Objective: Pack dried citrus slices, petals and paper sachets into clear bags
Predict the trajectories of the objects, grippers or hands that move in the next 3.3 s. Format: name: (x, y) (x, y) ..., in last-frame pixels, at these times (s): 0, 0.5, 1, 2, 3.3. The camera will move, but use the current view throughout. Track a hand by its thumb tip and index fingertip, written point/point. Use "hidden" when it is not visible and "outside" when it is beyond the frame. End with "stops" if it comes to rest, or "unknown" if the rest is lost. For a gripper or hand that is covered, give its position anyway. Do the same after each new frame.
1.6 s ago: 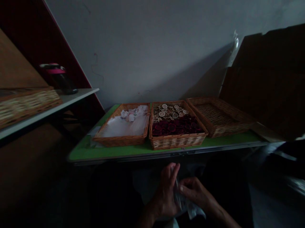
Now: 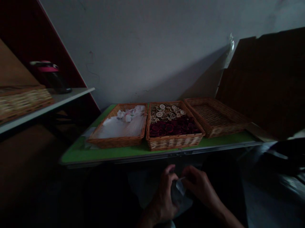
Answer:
clear bag with dried citrus: (178, 197) (179, 196) (175, 183) (178, 192) (182, 170)
white paper sachet: (181, 187) hidden hidden (177, 188) (178, 164)
left hand: (177, 202)/(178, 181) (173, 196)/(178, 170) (180, 187)/(173, 164) (174, 171)/(176, 175) (177, 155)/(174, 155)
right hand: (182, 181)/(183, 179) (180, 180)/(179, 168) (179, 177)/(182, 180) (184, 184)/(178, 178) (186, 165)/(185, 165)

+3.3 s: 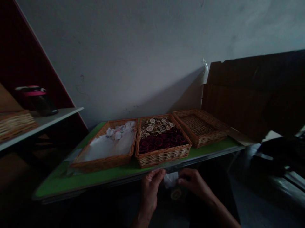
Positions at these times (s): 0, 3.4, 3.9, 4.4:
clear bag with dried citrus: (173, 186) (178, 111) stops
white paper sachet: (171, 180) (177, 114) stops
left hand: (166, 170)/(165, 170) (150, 158)/(155, 156) (52, 136)/(58, 134) (105, 150)/(113, 148)

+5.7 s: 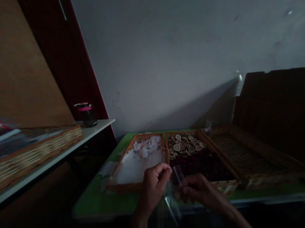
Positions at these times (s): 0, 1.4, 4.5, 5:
empty clear bag: (174, 193) (194, 225) hidden hidden
left hand: (171, 168)/(172, 176) (182, 200)/(189, 207) unknown
right hand: (182, 190)/(180, 199) (191, 204)/(201, 219) (203, 164)/(199, 161) (208, 153)/(203, 151)

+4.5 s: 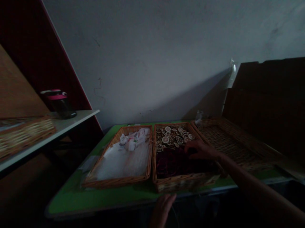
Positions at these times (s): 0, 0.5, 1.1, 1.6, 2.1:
right hand: (189, 157)/(185, 154) (194, 147)/(190, 144) (192, 152)/(189, 150) (194, 150)/(189, 145) (186, 145)/(182, 144)

